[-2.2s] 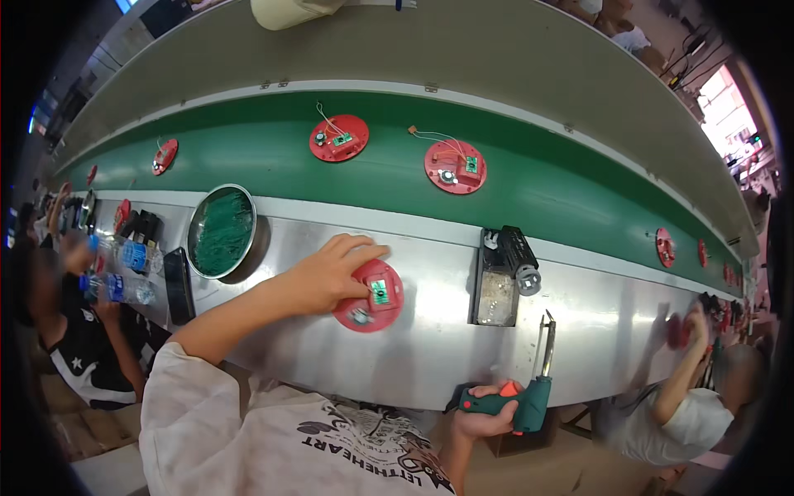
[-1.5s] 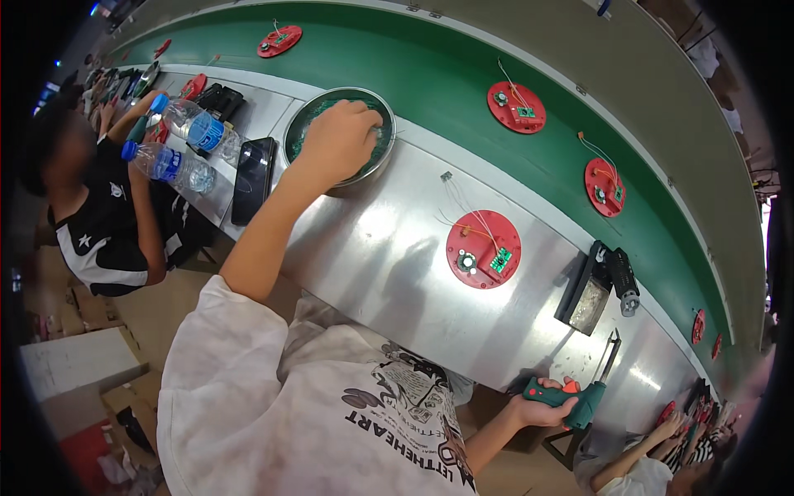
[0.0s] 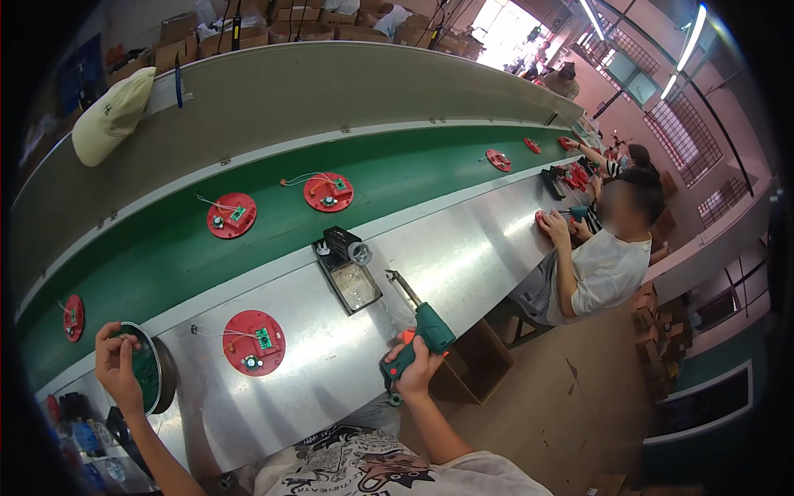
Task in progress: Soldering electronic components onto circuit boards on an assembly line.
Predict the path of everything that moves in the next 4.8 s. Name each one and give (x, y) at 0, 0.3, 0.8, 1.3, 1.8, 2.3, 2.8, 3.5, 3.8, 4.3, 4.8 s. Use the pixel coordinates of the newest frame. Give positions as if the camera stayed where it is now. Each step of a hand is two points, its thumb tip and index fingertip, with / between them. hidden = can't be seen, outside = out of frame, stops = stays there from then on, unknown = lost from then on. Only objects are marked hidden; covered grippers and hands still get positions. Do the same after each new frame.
green soldering gun: (429, 332) (450, 332) (367, 365) (354, 368) (356, 364) (363, 363) (363, 365) (356, 367) (355, 364) (386, 358) (423, 362)
left hand: (122, 341)/(124, 343) (166, 340)/(169, 334) (250, 354)/(249, 347) (255, 351)/(254, 344) (255, 351)/(253, 340) (254, 352)/(254, 344) (248, 356)/(241, 336) (254, 353)/(254, 349) stops
right hand: (418, 336)/(413, 328) (440, 336)/(426, 331) (359, 385)/(349, 361) (347, 389)/(336, 372) (347, 385)/(338, 372) (352, 385)/(342, 366) (353, 386)/(341, 364) (346, 386)/(336, 366) (344, 384)/(337, 369) (373, 376)/(366, 364) (402, 375)/(395, 361)

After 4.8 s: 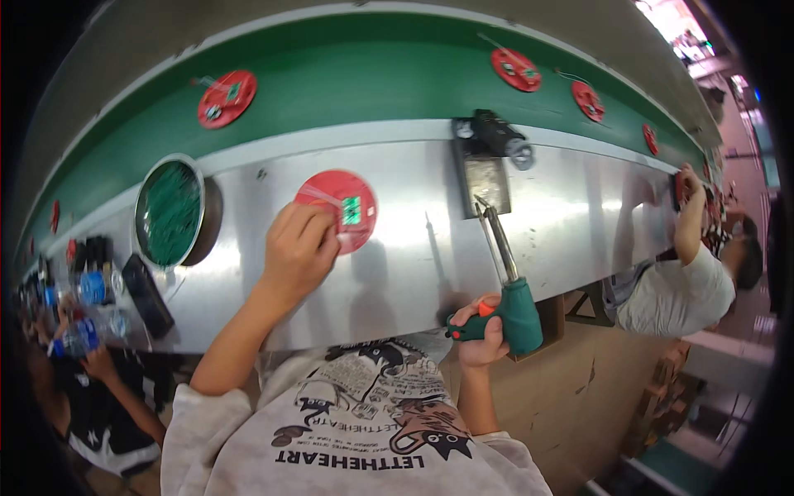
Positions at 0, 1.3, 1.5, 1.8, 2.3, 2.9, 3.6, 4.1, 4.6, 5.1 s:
green soldering gun: (517, 316) (567, 295) (572, 289) (566, 287) (577, 280) (577, 274) (574, 276) (471, 318) (405, 337) (407, 335)
red disc with circuit board: (336, 212) (404, 36) stops
red disc with circuit board: (516, 69) (404, 93) (417, 146) (398, 150) stops
red disc with circuit board: (227, 99) (227, 99) (227, 99) (294, 85) (324, 215) (292, 252) stops
left hand: (332, 235)/(333, 226) (399, 96)/(384, 76) (407, 140)/(410, 101) (287, 91)/(290, 64) (321, 245)/(319, 215) (206, 191)/(207, 182) (180, 186)/(178, 182) (277, 250)/(282, 241) (294, 264)/(288, 260) (290, 265)/(287, 262)
right hand: (491, 321)/(488, 299) (560, 293)/(544, 276) (564, 289)/(547, 275) (563, 286)/(541, 273) (574, 276)/(552, 265) (573, 269)/(551, 258) (571, 272)/(549, 265) (442, 331)/(448, 290) (385, 355)/(379, 325) (384, 351)/(378, 330)

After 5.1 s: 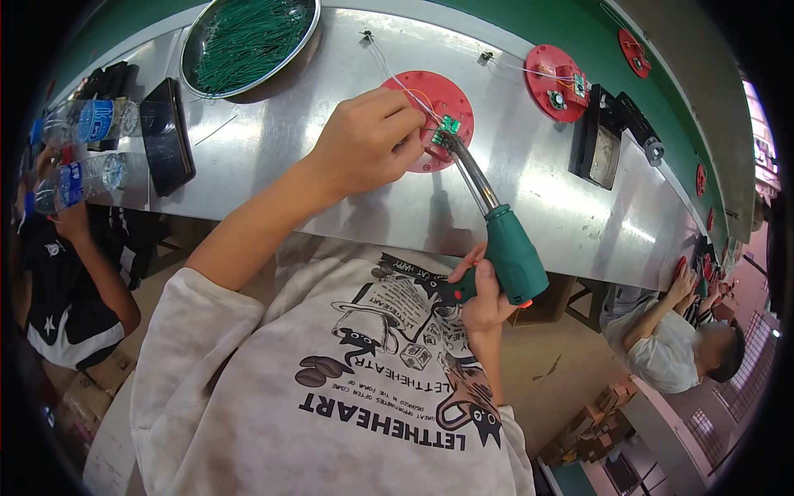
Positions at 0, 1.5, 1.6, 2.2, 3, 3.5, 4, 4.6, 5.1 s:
green soldering gun: (512, 254) (512, 253) (512, 253) (560, 269) (611, 285) (609, 287) (613, 282) (615, 269) (614, 268)
red disc with circuit board: (556, 83) (556, 83) (556, 83) (556, 83) (556, 83) (555, 88) (512, 107) (428, 162) (437, 160)
red disc with circuit board: (424, 122) (424, 122) (424, 122) (424, 122) (448, 109) outside stops
right hand: (482, 263)/(480, 239) (482, 263)/(486, 229) (483, 262)/(485, 231) (535, 272)/(531, 243) (601, 282)/(591, 259) (600, 284)/(591, 260) (605, 277)/(592, 256) (609, 266)/(596, 249) (609, 265)/(594, 249)

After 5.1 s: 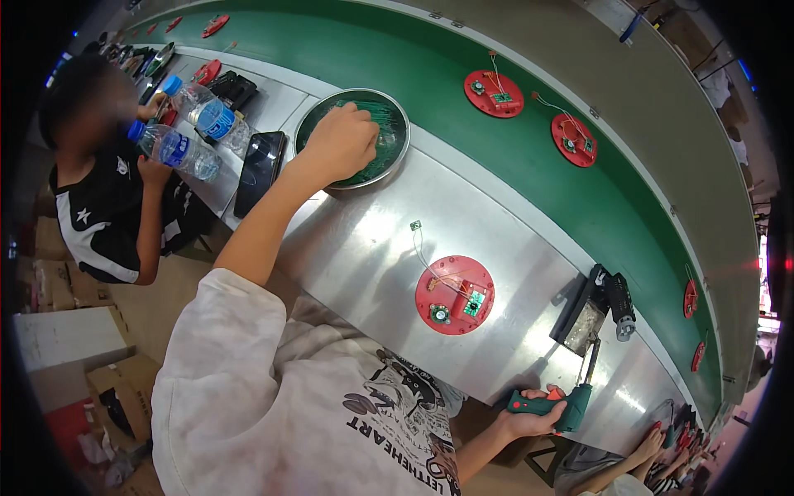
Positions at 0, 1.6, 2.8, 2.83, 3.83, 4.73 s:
green soldering gun: (571, 407) (501, 399) (522, 401) (522, 401) (506, 398) (536, 408)
left hand: (366, 144)/(365, 140) (446, 300)/(455, 296) (453, 299)/(455, 294) (450, 296)/(453, 291) (451, 305)/(462, 298) (451, 304)/(461, 299)
right hand: (566, 403)/(558, 389) (474, 402)/(481, 381) (500, 405)/(499, 384) (500, 405)/(499, 385) (482, 403)/(491, 376) (517, 409)/(522, 386)

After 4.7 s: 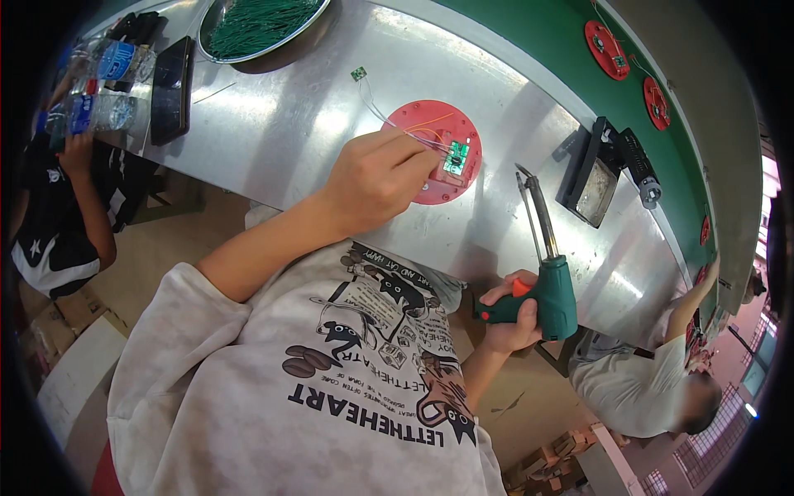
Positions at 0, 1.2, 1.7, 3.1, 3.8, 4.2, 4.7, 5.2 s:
green soldering gun: (553, 299) (582, 317) (594, 311) (607, 315) (491, 302) (480, 301) (491, 295) (506, 306)
red disc with circuit board: (607, 50) (628, 78) (515, 87) (384, 151) stops
left hand: (420, 169)/(432, 159) (616, 71)/(612, 60) (506, 82)/(489, 76) outside (369, 167)/(371, 160) (377, 166)/(377, 160) stops
right hand: (530, 302)/(531, 271) (577, 308)/(579, 293) (591, 304)/(581, 289) (609, 307)/(595, 287) (457, 306)/(471, 274) (446, 307)/(451, 278) (456, 307)/(458, 282) (473, 314)/(476, 278)

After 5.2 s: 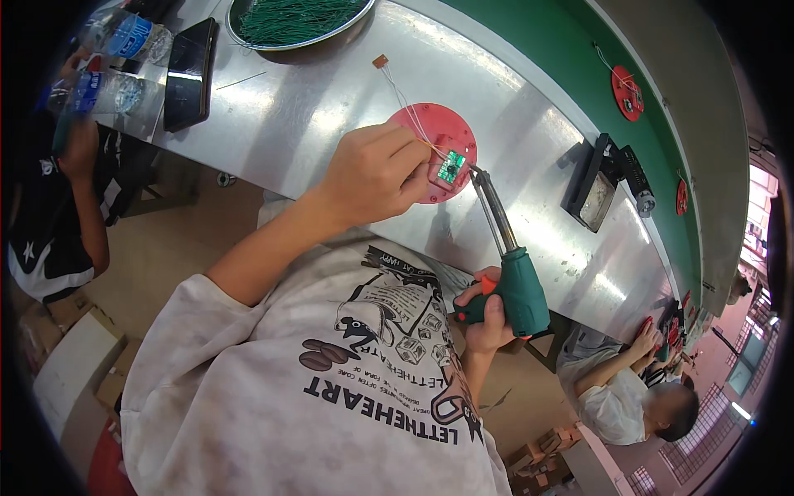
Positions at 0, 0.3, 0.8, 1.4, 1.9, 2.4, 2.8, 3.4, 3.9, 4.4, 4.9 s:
green soldering gun: (521, 291) (522, 292) (514, 289) (509, 283) (523, 291) (541, 290) (550, 291) (571, 310) (565, 301) (568, 295) (575, 289)
red disc with circuit board: (429, 153) (429, 153) (429, 153) (429, 153) (429, 153) (429, 153) (434, 150) (510, 52) outside stops
red disc with circuit board: (569, 31) (569, 31) (569, 31) (569, 31) (569, 31) (569, 31) (569, 31) (569, 31) (581, 59) (559, 85) (444, 129)
left hand: (420, 165)/(421, 159) (412, 160)/(429, 146) (416, 173)/(432, 163) (422, 175)/(435, 160) (421, 175)/(435, 162) (419, 175)/(434, 164) (422, 170)/(433, 161) (473, 68)/(498, 30) (596, 73)/(601, 61) (577, 92)/(572, 91) (445, 149)/(443, 142)
right hand: (494, 297)/(494, 267) (494, 299)/(495, 264) (484, 296)/(491, 260) (477, 291)/(484, 262) (498, 295)/(492, 271) (519, 295)/(512, 269) (531, 292)/(534, 265) (561, 301)/(561, 282) (554, 296)/(553, 279) (558, 287)/(559, 273) (565, 280)/(564, 267)

